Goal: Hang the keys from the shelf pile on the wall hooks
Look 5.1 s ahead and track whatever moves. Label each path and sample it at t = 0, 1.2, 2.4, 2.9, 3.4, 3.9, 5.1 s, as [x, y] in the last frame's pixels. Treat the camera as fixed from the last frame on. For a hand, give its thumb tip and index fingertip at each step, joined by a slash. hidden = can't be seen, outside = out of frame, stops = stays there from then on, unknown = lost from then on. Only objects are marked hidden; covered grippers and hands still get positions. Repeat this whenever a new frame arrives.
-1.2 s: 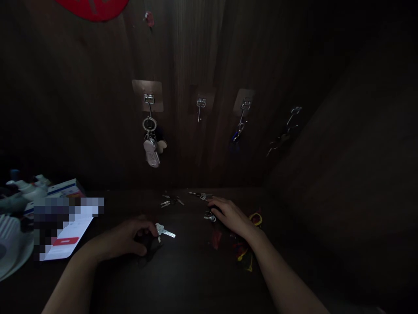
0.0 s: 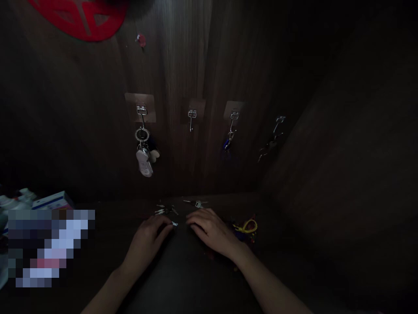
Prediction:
small dark key set: hidden [182, 229] [245, 177] [281, 146] [276, 145] [274, 142] [274, 142]
left hand: [172, 226]/[173, 229] [180, 225]/[184, 229] [183, 231]/[183, 231] unknown
right hand: [191, 226]/[185, 227] [188, 222]/[182, 217] [249, 171]/[247, 174] [288, 137]/[287, 141] [279, 137]/[281, 143] [274, 157]/[275, 158] [187, 235]/[180, 238]

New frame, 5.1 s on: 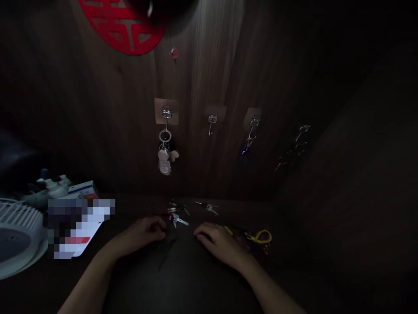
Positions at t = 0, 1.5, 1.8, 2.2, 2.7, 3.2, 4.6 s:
dark brass key bunch: [167, 246] [186, 224] [190, 226] [196, 227] [193, 229] [192, 226] [216, 210]
left hand: [166, 234]/[168, 233] [188, 222]/[189, 220] [190, 227]/[192, 223] [195, 235]/[195, 225] [188, 222]/[185, 220] [188, 219]/[183, 219] [194, 233]/[193, 233]
right hand: [199, 235]/[192, 237] [194, 232]/[190, 225] [198, 224]/[195, 222] [199, 221]/[197, 223] [200, 220]/[198, 224] [200, 222]/[198, 224] [219, 208]/[218, 213]

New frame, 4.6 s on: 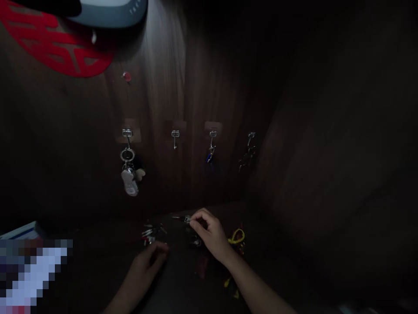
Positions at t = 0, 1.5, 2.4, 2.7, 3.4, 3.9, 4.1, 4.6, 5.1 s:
silver keys with red tag: [150, 240] [150, 240] [150, 240] [150, 240] [150, 240] [158, 242] [159, 245] [162, 260] [162, 260]
dark brass key bunch: [189, 222] [248, 156] stops
bunch of several metal keys: [152, 230] [152, 230] [152, 230] [152, 230] [152, 230] [152, 230] [153, 236] [168, 247] [163, 247]
left hand: [170, 253]/[169, 253] [173, 261]/[177, 266] [167, 266]/[175, 265] [168, 265]/[176, 268] [156, 246]/[160, 233] [155, 245]/[156, 231] [152, 241]/[152, 233] [157, 251]/[163, 237] [148, 244]/[156, 231]
right hand: [191, 220]/[191, 224] [253, 149]/[254, 149] [243, 176]/[249, 162] [236, 188]/[240, 173] [235, 199]/[234, 191] [239, 200]/[236, 192] [237, 201]/[234, 193] [228, 205]/[223, 198] [204, 220]/[195, 216]

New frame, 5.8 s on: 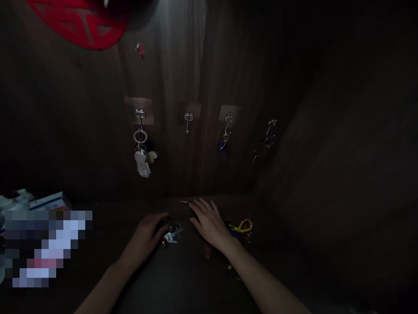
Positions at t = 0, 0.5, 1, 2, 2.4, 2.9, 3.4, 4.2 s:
silver keys on a small ring: [189, 203] [190, 217] [182, 224] [178, 228] [176, 229] [185, 224] [252, 177] [267, 142]
left hand: [166, 226]/[170, 216] [165, 229]/[172, 222] [173, 230]/[179, 221] [175, 232]/[176, 227] [176, 233]/[174, 234] [177, 234]/[181, 229] [177, 236]/[184, 234] unknown
right hand: [192, 220]/[187, 207] [196, 220]/[191, 219] [187, 225]/[184, 219] [180, 232]/[181, 228] [181, 228]/[179, 230] [190, 220]/[188, 223] [256, 168]/[254, 169] [275, 134]/[275, 135]

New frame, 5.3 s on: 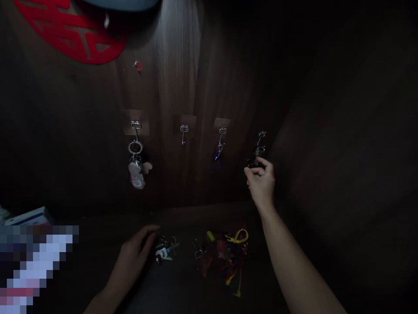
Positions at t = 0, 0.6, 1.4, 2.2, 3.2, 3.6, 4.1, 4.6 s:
bunch of several metal keys: [166, 241] [166, 241] [168, 241] [168, 243] [172, 237] [171, 235] [170, 237] [198, 222]
left hand: [155, 234]/[161, 230] [153, 235]/[161, 233] [157, 239]/[164, 234] [164, 245]/[165, 246] [166, 234]/[170, 233] [165, 232]/[172, 232] [165, 233]/[168, 230] [163, 229]/[163, 230]
right hand: [247, 168]/[257, 159] [201, 219]/[196, 209] [177, 245]/[169, 240] [173, 246]/[164, 238] [180, 226]/[175, 224] [176, 238]/[174, 231] [176, 240]/[176, 240] [197, 215]/[197, 221]

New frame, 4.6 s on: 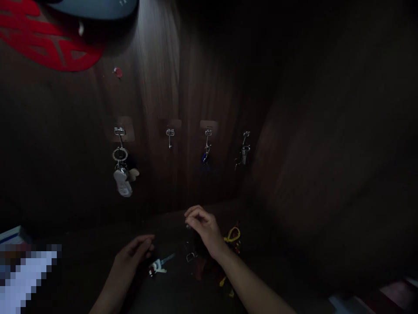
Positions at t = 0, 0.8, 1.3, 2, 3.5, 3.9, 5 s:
silver keys with red tag: [158, 266] [158, 266] [158, 266] [158, 266] [158, 258] [154, 254] [145, 251]
bunch of several metal keys: [189, 226] [257, 155] [247, 155] stops
left hand: [153, 237]/[154, 238] [160, 246]/[163, 248] [161, 249]/[164, 252] [161, 247]/[163, 248] [154, 262]/[163, 250] [151, 252]/[157, 245] [130, 260]/[128, 267]
right hand: [187, 218]/[188, 225] [259, 147]/[260, 146] [249, 150]/[248, 145] [230, 190]/[227, 187] [194, 239]/[188, 238] [195, 238]/[189, 238] [211, 220]/[204, 221]

